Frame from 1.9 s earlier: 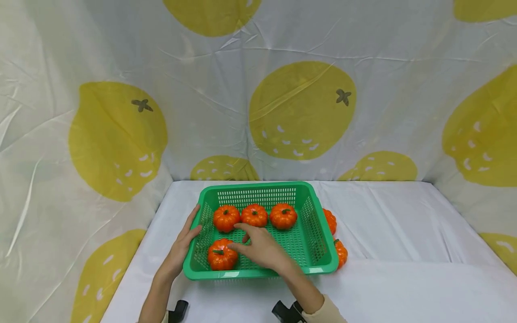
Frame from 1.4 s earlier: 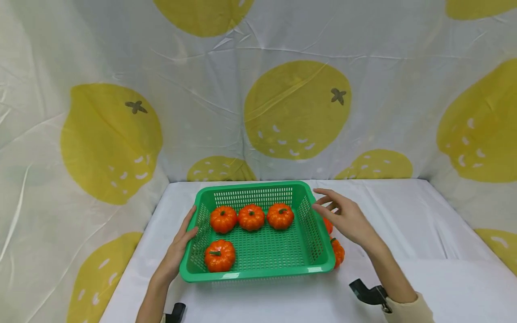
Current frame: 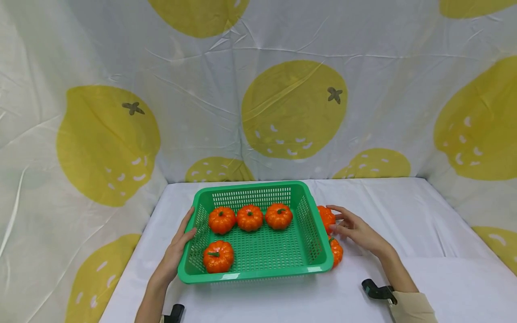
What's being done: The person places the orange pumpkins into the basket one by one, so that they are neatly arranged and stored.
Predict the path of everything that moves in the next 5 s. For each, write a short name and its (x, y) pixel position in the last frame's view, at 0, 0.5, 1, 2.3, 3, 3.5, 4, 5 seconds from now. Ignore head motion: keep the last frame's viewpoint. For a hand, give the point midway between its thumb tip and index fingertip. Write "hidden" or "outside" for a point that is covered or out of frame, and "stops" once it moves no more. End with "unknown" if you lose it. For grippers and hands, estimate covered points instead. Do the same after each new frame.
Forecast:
small orange pumpkin: (326, 219) (327, 218) (325, 219) (334, 216) (341, 215) (339, 216) (343, 214) (346, 215)
right hand: (336, 218) (340, 219) (336, 221) (347, 216) (349, 213) (345, 214) (348, 213) (353, 216)

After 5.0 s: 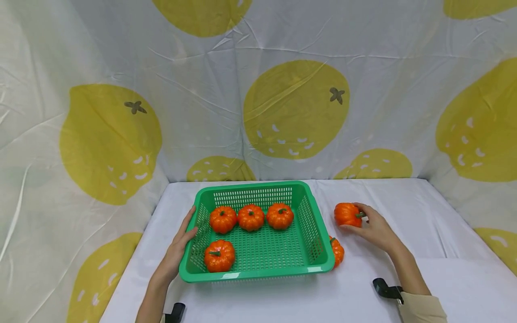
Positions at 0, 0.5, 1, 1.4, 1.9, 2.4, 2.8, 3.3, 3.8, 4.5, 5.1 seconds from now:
small orange pumpkin: (347, 215) (346, 218) (351, 219) (353, 216) (349, 204) (333, 204) (316, 209) (296, 218) (278, 226) (265, 242) (270, 247)
right hand: (354, 216) (352, 219) (361, 221) (363, 216) (360, 202) (343, 202) (326, 207) (304, 216) (284, 223) (271, 240) (277, 245)

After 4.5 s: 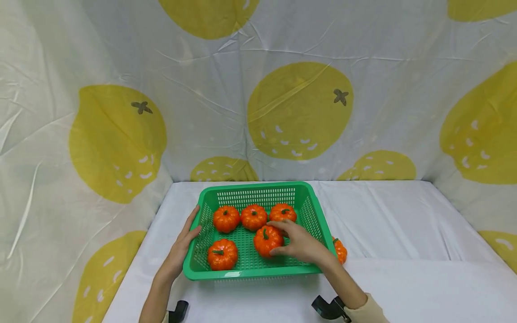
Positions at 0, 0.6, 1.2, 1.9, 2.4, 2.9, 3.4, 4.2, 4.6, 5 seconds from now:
small orange pumpkin: (268, 241) (272, 247) (270, 247) (263, 249) (259, 251) stops
right hand: (274, 239) (280, 245) (278, 246) (275, 247) (271, 248) (271, 250) (283, 238) (345, 243) (345, 250) (343, 250)

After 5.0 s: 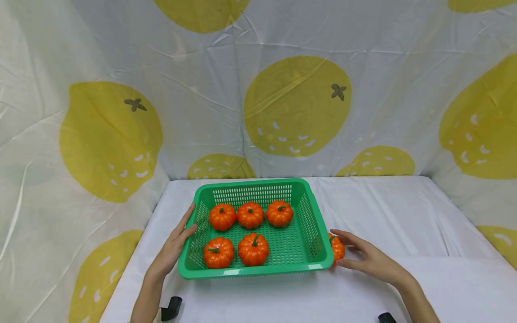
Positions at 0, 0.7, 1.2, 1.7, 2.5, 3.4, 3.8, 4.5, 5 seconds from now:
small orange pumpkin: (336, 249) (336, 245) (336, 243) (338, 241) (341, 235) (337, 215) (315, 218) (294, 227) (284, 237)
right hand: (340, 247) (341, 245) (344, 243) (348, 240) (354, 234) (356, 218) (333, 219) (310, 228) (296, 235)

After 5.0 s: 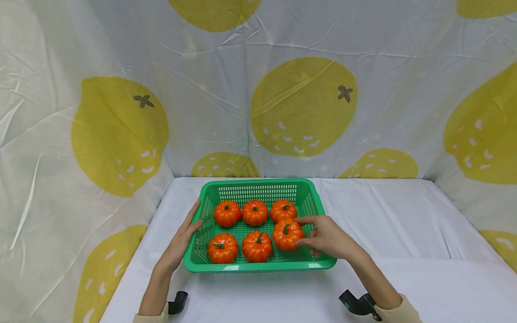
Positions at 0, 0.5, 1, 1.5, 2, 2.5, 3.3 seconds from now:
right hand: (300, 234) (294, 238) (294, 239) (295, 240) (294, 242) (292, 240) (290, 240)

